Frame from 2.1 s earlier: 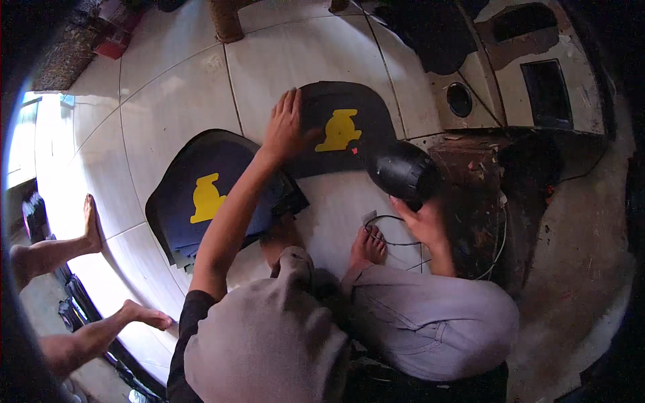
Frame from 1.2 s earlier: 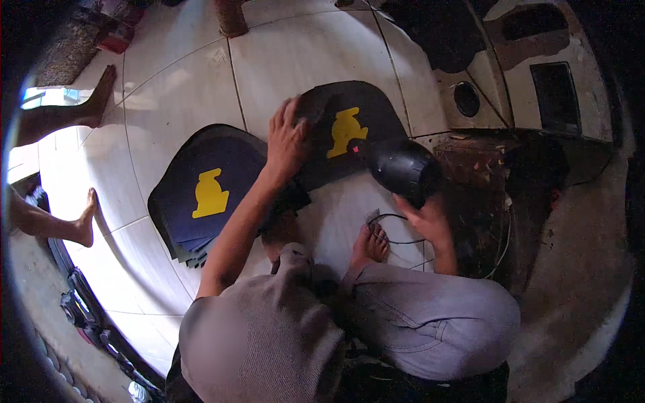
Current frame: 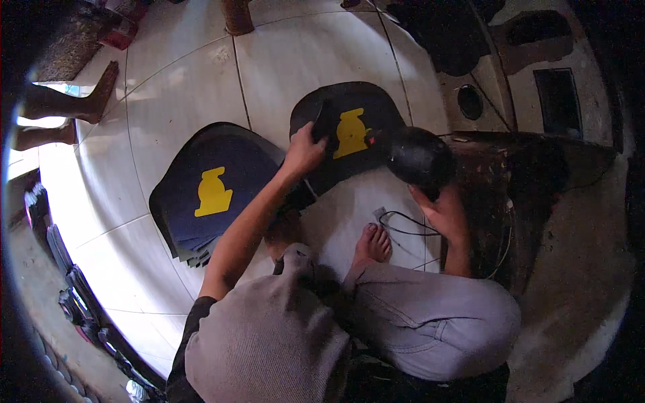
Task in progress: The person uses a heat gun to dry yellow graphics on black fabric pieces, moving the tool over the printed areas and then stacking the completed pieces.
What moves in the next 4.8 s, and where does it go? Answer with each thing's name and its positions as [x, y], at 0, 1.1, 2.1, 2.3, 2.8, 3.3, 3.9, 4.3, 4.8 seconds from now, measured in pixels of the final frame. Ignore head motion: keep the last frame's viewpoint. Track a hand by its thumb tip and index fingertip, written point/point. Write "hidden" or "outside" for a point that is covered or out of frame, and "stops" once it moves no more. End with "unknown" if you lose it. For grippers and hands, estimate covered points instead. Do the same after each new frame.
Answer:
black heat gun: [416, 157] [422, 147] [402, 127] [393, 115] [387, 116] [382, 119] [396, 98] [407, 129] [406, 97]
dark fabric piece with yellow graphic: [324, 129] [206, 194] stops
dark fabric piece with smudged yellow graphic: [351, 133] [343, 122] [338, 129] stops
left hand: [324, 133]/[319, 127] [354, 145]/[343, 111] [363, 196]/[369, 172] [366, 203]/[371, 183] [352, 223]/[359, 207] [351, 263]/[386, 247] [349, 270]/[384, 250] [349, 266]/[383, 250] [350, 260]/[383, 251]
right hand: [412, 191]/[420, 172] [409, 179]/[415, 176] [396, 159]/[405, 151] [390, 150]/[401, 143] [400, 149]/[401, 132] [406, 146]/[403, 130] [413, 127]/[414, 115] [424, 154]/[422, 140] [418, 129]/[418, 117]

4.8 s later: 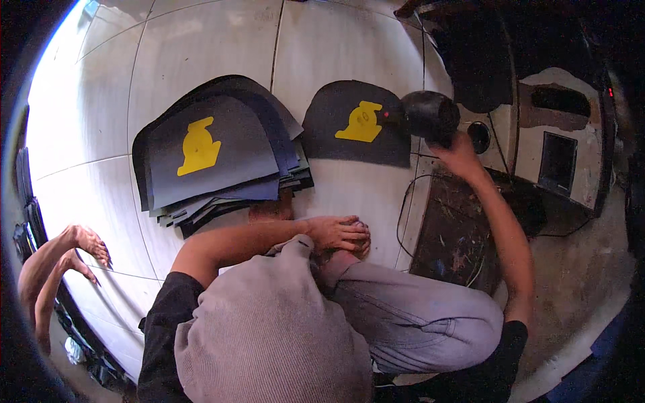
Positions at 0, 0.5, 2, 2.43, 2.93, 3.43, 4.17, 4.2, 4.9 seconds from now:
black heat gun: [427, 115] [413, 104] [425, 123] [419, 106] [411, 106] [230, 128] [354, 119] [379, 119] [418, 314]
dark fabric piece with smudged yellow graphic: [358, 123] [358, 123] [358, 123] [358, 123] [360, 124] [377, 162] stops
left hand: [324, 253]/[362, 250] [323, 258]/[362, 250] [328, 258]/[361, 246] [367, 156]/[366, 123] [365, 161]/[360, 128] [296, 191]/[287, 190] [218, 173]/[198, 148] [219, 173]/[197, 145] [208, 161]/[188, 131]
right hand: [430, 146]/[431, 135] [416, 134]/[419, 126] [425, 153]/[429, 142] [418, 137]/[422, 132] [409, 140]/[413, 129] [269, 161]/[263, 136] [383, 185]/[379, 159] [394, 190]/[393, 164] [442, 320]/[438, 318]

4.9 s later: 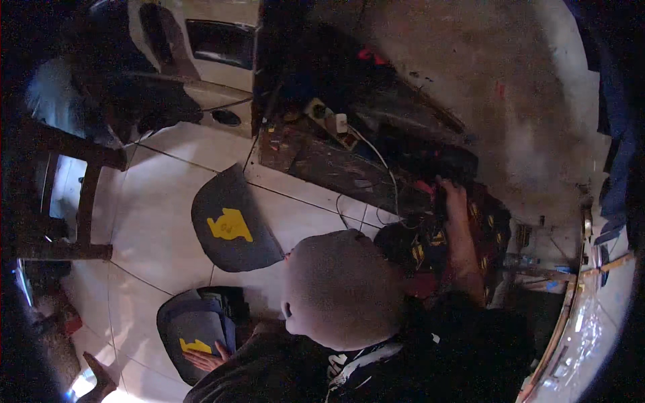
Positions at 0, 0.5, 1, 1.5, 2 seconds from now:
dark fabric piece with smudged yellow graphic: [231, 224] [231, 224] [231, 224] [219, 209] [152, 306]
left hand: [215, 340]/[188, 349] [230, 336]/[193, 341] [252, 355]/[222, 367] [253, 349]/[221, 373] [238, 347]/[215, 364]
right hand: [442, 176]/[440, 177] [435, 142]/[428, 144] [276, 207]/[269, 184] [266, 232]/[247, 224] [178, 303]/[160, 301]

